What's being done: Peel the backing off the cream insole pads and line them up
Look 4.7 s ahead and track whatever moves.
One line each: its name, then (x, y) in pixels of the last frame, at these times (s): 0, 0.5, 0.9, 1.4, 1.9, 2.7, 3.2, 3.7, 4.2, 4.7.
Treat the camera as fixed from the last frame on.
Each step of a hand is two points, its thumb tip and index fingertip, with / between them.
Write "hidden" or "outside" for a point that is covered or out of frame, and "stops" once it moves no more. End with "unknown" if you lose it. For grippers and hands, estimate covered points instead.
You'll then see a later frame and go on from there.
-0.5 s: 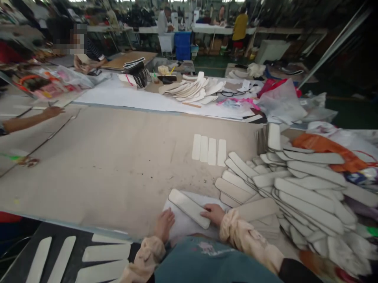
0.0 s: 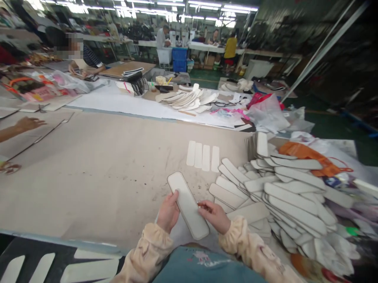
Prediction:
cream padded insole with dark edge: (188, 206) (202, 211) (205, 212) (206, 210) (203, 209) (200, 209) (190, 205) (196, 211) (295, 164) (307, 172)
left hand: (179, 190)/(182, 191) (195, 188)/(205, 189) (198, 187)/(210, 188) (209, 190)/(211, 190) (201, 186)/(206, 188) (192, 180)/(193, 182) (182, 185)/(185, 182) (184, 189)/(187, 189) (190, 190)/(194, 188) (188, 199)/(189, 197)
right hand: (199, 210)/(198, 207) (209, 195)/(210, 192) (213, 196)/(214, 195) (214, 196)/(216, 194) (212, 203)/(215, 201) (209, 209)/(210, 215) (212, 216)/(211, 219) (228, 225)/(228, 232) (311, 188)/(301, 187) (264, 211)/(267, 209)

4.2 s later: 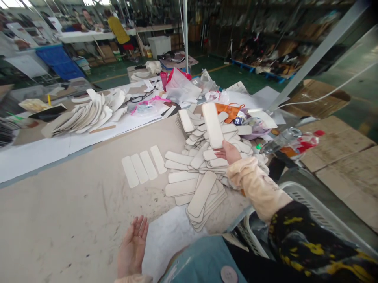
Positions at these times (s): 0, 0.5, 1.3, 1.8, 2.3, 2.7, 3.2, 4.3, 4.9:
cream padded insole with dark edge: (213, 126) (223, 127) stops
beige insole base with dark edge: (202, 193) (200, 195) (148, 238) (144, 236) (144, 230) (135, 237) (135, 237) hidden hidden
thin cream insole pad: (130, 171) (130, 171) (130, 171) (130, 172) (130, 171) (130, 201) (149, 254) (162, 231) (161, 232)
left hand: (135, 226)/(137, 220) (139, 235)/(141, 232) (129, 249)/(126, 248) (132, 189)/(131, 187) (134, 178)/(134, 178) (108, 220)/(108, 223) outside (129, 258)/(134, 261) (130, 258)/(134, 261)
right hand: (220, 145)/(218, 147) (212, 180)/(214, 175) (174, 218)/(178, 224) (179, 217)/(178, 216) (181, 217)/(178, 216) (170, 200)/(168, 199) (165, 217)/(165, 216) (176, 218)/(179, 216) (176, 218)/(178, 216)

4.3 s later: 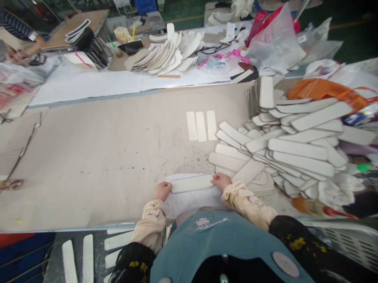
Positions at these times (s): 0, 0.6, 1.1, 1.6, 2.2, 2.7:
left hand: (170, 186)/(171, 189) (170, 186)/(172, 189) (170, 186)/(172, 188) (170, 186)/(171, 188) (205, 197)/(202, 182) (190, 196)/(186, 183)

